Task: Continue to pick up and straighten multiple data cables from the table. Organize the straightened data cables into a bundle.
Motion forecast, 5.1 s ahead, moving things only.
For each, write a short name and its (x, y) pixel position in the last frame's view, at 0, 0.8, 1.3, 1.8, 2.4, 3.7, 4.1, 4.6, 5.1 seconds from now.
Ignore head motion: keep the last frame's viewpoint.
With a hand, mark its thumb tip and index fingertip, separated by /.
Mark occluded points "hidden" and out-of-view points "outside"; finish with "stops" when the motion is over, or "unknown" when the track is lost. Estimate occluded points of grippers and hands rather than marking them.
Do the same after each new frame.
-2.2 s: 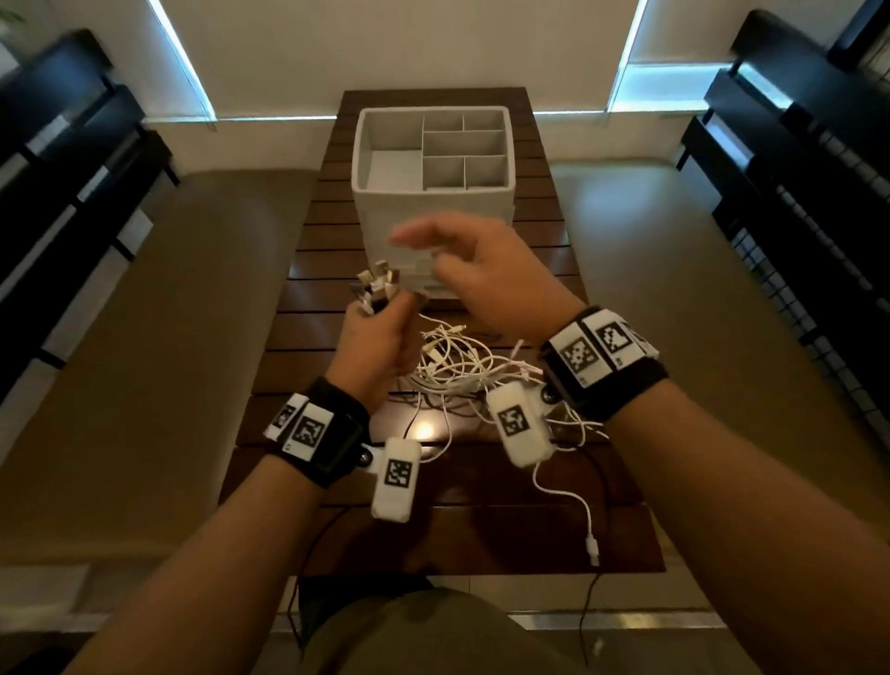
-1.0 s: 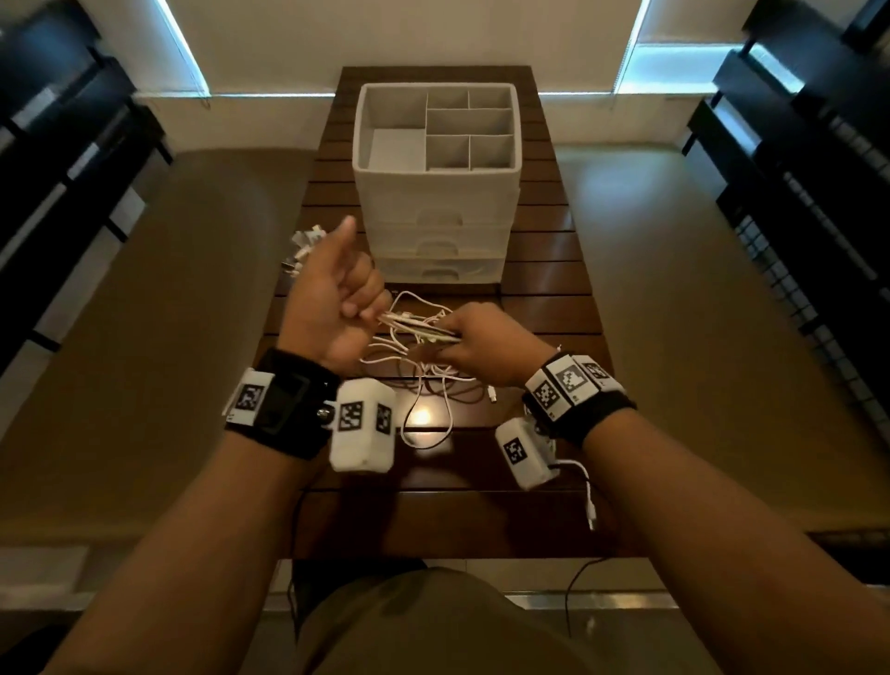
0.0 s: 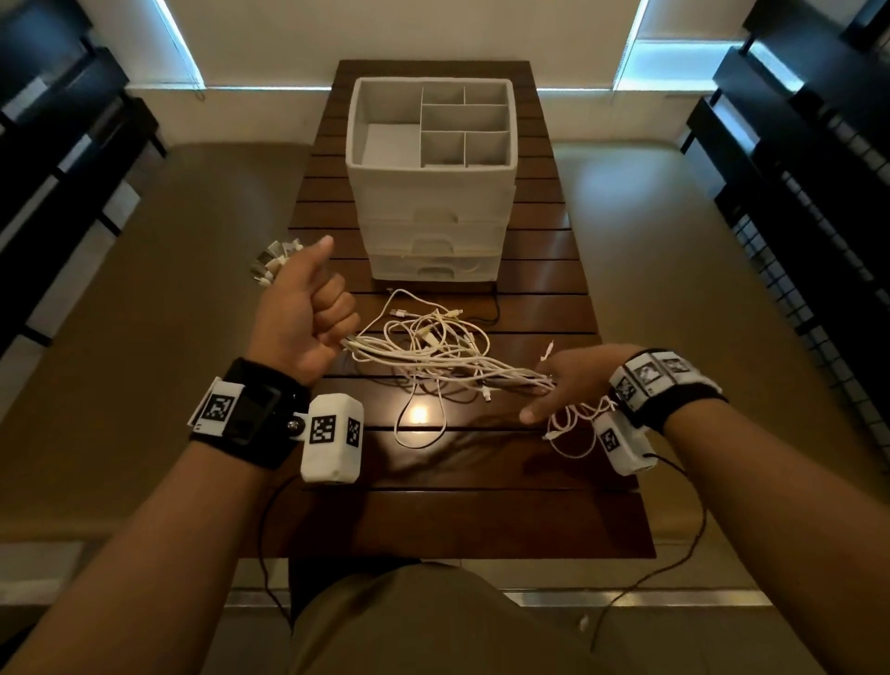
bundle of data cables: (410, 359) (387, 376) (391, 372) (397, 367) (393, 352) (421, 351) (419, 360) stops
white data cable: (406, 298) (395, 290) (354, 211) (393, 235) (391, 296) hidden hidden hidden hidden
left hand: (332, 245)/(300, 294) (357, 285)/(328, 318) (348, 273)/(327, 312) (357, 251)/(376, 262) (383, 243)/(400, 269) (409, 267)/(424, 280) (414, 276)/(414, 289) (409, 294)/(407, 300) (421, 296)/(412, 302)
right hand: (518, 415)/(541, 394) (423, 295)/(422, 282) (388, 227)/(388, 233) (413, 276)/(418, 244) (423, 341)/(423, 327) (400, 237)/(390, 232) (403, 258)/(384, 237) (393, 277)/(388, 255) (390, 269)/(399, 257)

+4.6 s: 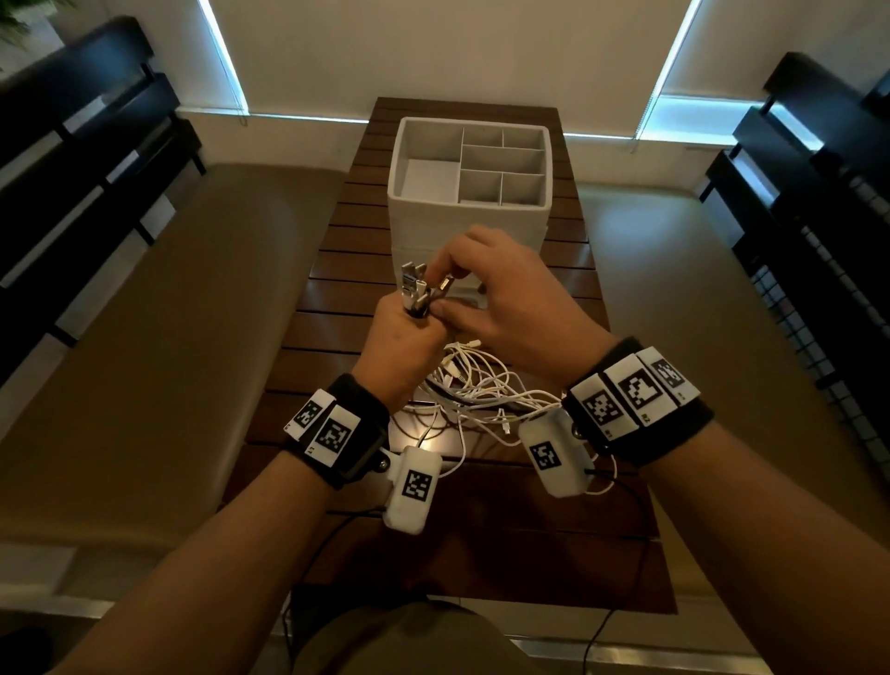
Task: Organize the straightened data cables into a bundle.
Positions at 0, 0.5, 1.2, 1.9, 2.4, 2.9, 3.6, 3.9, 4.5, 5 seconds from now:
bundle of data cables: (459, 390) (454, 393) (454, 365) (426, 318) (483, 303) (488, 236) (529, 226) (522, 237) (489, 288) (474, 292)
white data cable: hidden hidden hidden hidden hidden hidden hidden (592, 173) (578, 159) (594, 226)
left hand: (445, 324)/(447, 330) (457, 327)/(452, 333) (433, 257)/(452, 265) (387, 205)/(341, 234) (503, 340)/(498, 326) (474, 245)/(461, 270) (530, 236)/(484, 276) (507, 250)/(514, 258) (484, 278)/(484, 297) (465, 284)/(457, 315)
right hand: (435, 307)/(432, 285) (435, 300)/(444, 288) (419, 242)/(423, 199) (491, 336)/(490, 335) (492, 319)/(497, 309) (517, 320)/(509, 357) (489, 337)/(488, 334) (497, 241)/(487, 230) (594, 56)/(571, 72) (545, 71)/(540, 75)

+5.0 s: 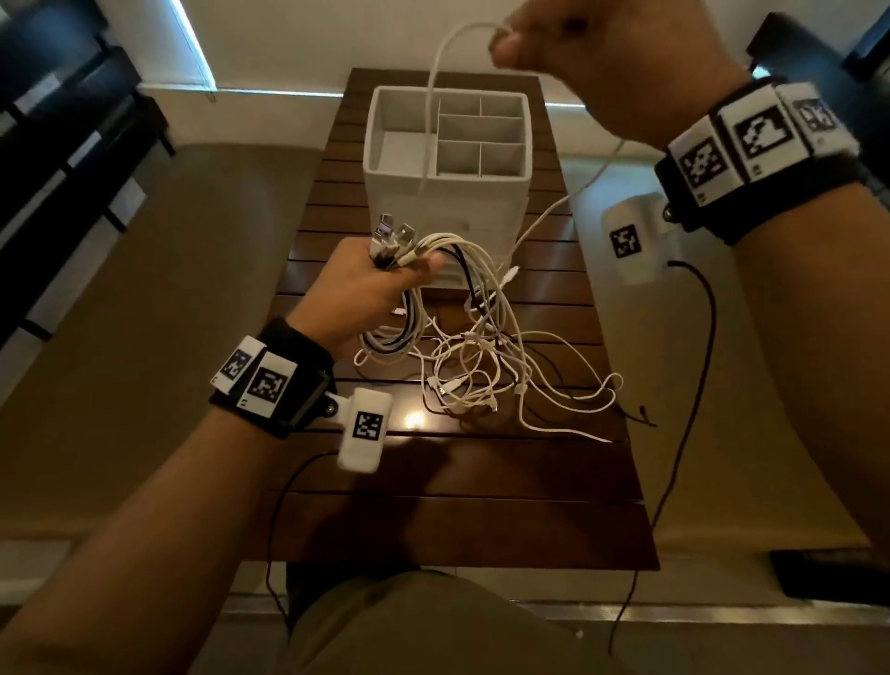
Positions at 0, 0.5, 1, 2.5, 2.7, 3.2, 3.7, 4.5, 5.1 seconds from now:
bundle of data cables: (452, 264) (447, 287) (442, 316) (457, 342) (451, 348) (401, 320) (394, 276) (415, 337) (395, 332)
white data cable: (570, 192) (564, 212) (522, 182) (526, 305) hidden hidden hidden hidden hidden
left hand: (443, 258)/(435, 288) (433, 282)/(423, 300) (421, 314)/(416, 321) (431, 345)/(424, 351) (441, 310)/(448, 313) (262, 155)/(289, 230) (225, 155)/(230, 229) (293, 193)/(285, 271) (334, 229)/(319, 297)
right hand: (514, 26)/(511, 32) (493, 99)/(516, 102) (554, 177)/(586, 165) (541, 236)/(545, 229) (440, 255)/(440, 259) (464, 358)/(461, 364) (496, 275)/(510, 289) (506, 384)/(539, 367) (391, 340)/(409, 345)

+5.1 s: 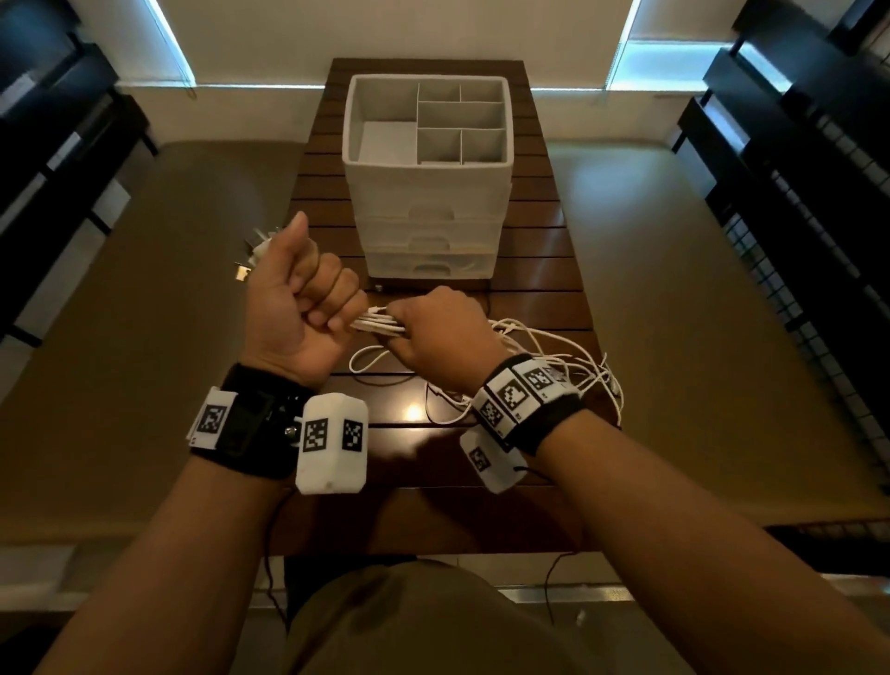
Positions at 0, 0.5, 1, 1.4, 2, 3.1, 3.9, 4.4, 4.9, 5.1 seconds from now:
bundle of data cables: (378, 323) (408, 347) (394, 395) (387, 406) (392, 415) (396, 397) (394, 370) (397, 367) (393, 358) (390, 350)
white data cable: (452, 361) (452, 361) (452, 361) (452, 361) (394, 329) (357, 191) (356, 290) (289, 207) hidden hidden
left hand: (309, 221)/(297, 290) (296, 267)/(274, 322) (308, 304)/(284, 348) (304, 316)/(279, 360) (319, 320)/(293, 363) (332, 284)/(370, 293) (332, 257)/(337, 289) (387, 282)/(385, 306) (367, 273)/(370, 276) (325, 238)/(332, 283)
right hand: (375, 331)/(394, 336) (503, 325)/(528, 345) (443, 276)/(457, 283) (409, 310)/(428, 310) (406, 332)/(426, 342) (418, 226)/(417, 234) (454, 302)/(437, 287) (343, 227)/(333, 227) (345, 261)/(330, 259) (424, 305)/(401, 274)

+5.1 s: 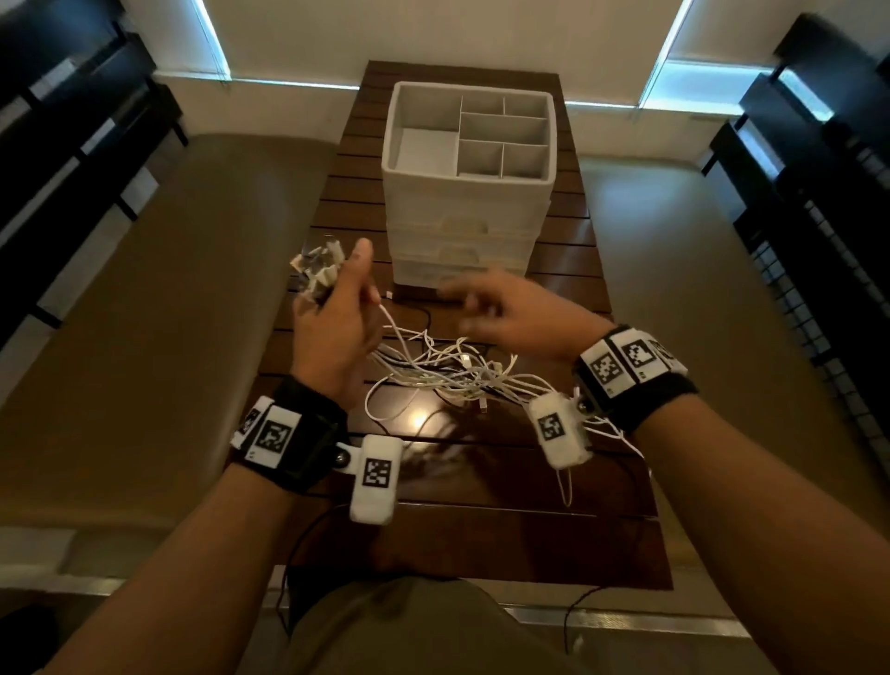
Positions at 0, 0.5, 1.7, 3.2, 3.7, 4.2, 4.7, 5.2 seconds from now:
bundle of data cables: (424, 369) (415, 366) (443, 401) (445, 404) (445, 419) (454, 388) (436, 376) (435, 381)
white data cable: hidden hidden (461, 302) (438, 236) (466, 226) (384, 219) (418, 277) (426, 270)
left hand: (367, 250)/(372, 297) (329, 245)/(341, 311) (416, 275)/(435, 296) (379, 282)/(390, 316) (385, 306)/(367, 327) (466, 295)/(462, 297) (407, 256)/(438, 257) (412, 257)/(437, 253)
right hand: (459, 323)/(436, 289) (498, 359)/(504, 365) (448, 258)/(436, 256) (471, 218)/(465, 228) (502, 203)/(484, 204) (432, 209)/(423, 216) (436, 328)/(439, 334) (425, 303)/(418, 303)

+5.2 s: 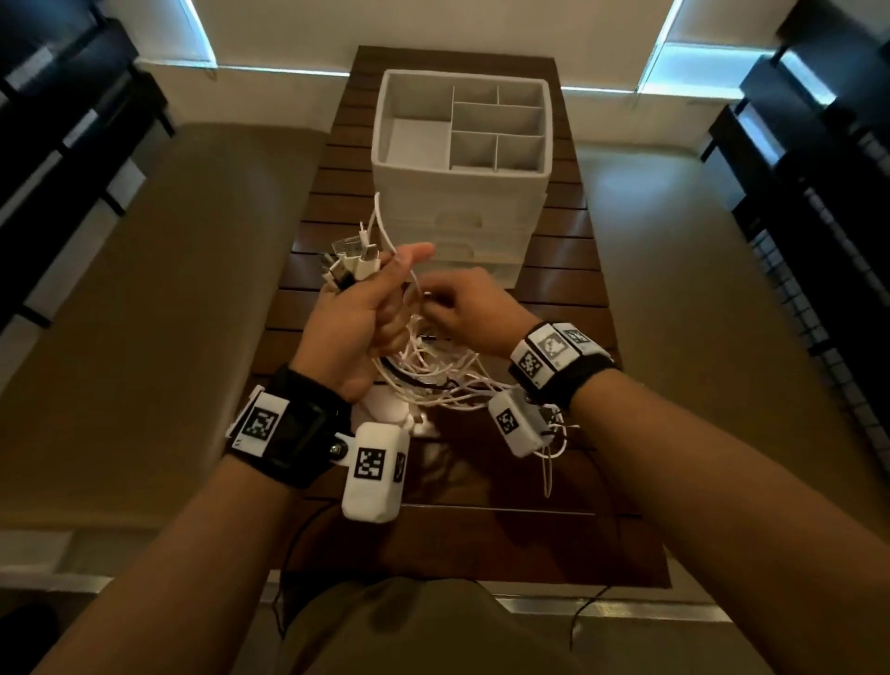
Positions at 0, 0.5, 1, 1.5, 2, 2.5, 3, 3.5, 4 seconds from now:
bundle of data cables: (428, 385) (424, 393) (421, 378) (418, 388) (403, 377) (414, 372) (388, 328) (420, 326) (439, 353)
white data cable: (413, 278) (430, 280) (435, 299) (415, 302) (495, 300) (502, 311) stops
left hand: (401, 258)/(429, 253) (384, 260)/(415, 255) (369, 240)/(401, 241) (375, 247)/(409, 249) (237, 244)/(291, 295) (288, 227)/(292, 301) (298, 187)/(308, 278) (309, 192)/(304, 267) (402, 266)/(361, 281)
right hand: (418, 303)/(410, 303) (458, 284)/(455, 278) (494, 290)/(479, 266) (417, 316)/(428, 286) (592, 275)/(586, 282) (587, 290)/(584, 266) (398, 354)/(419, 353) (491, 343)/(511, 355) (511, 366)/(526, 361)

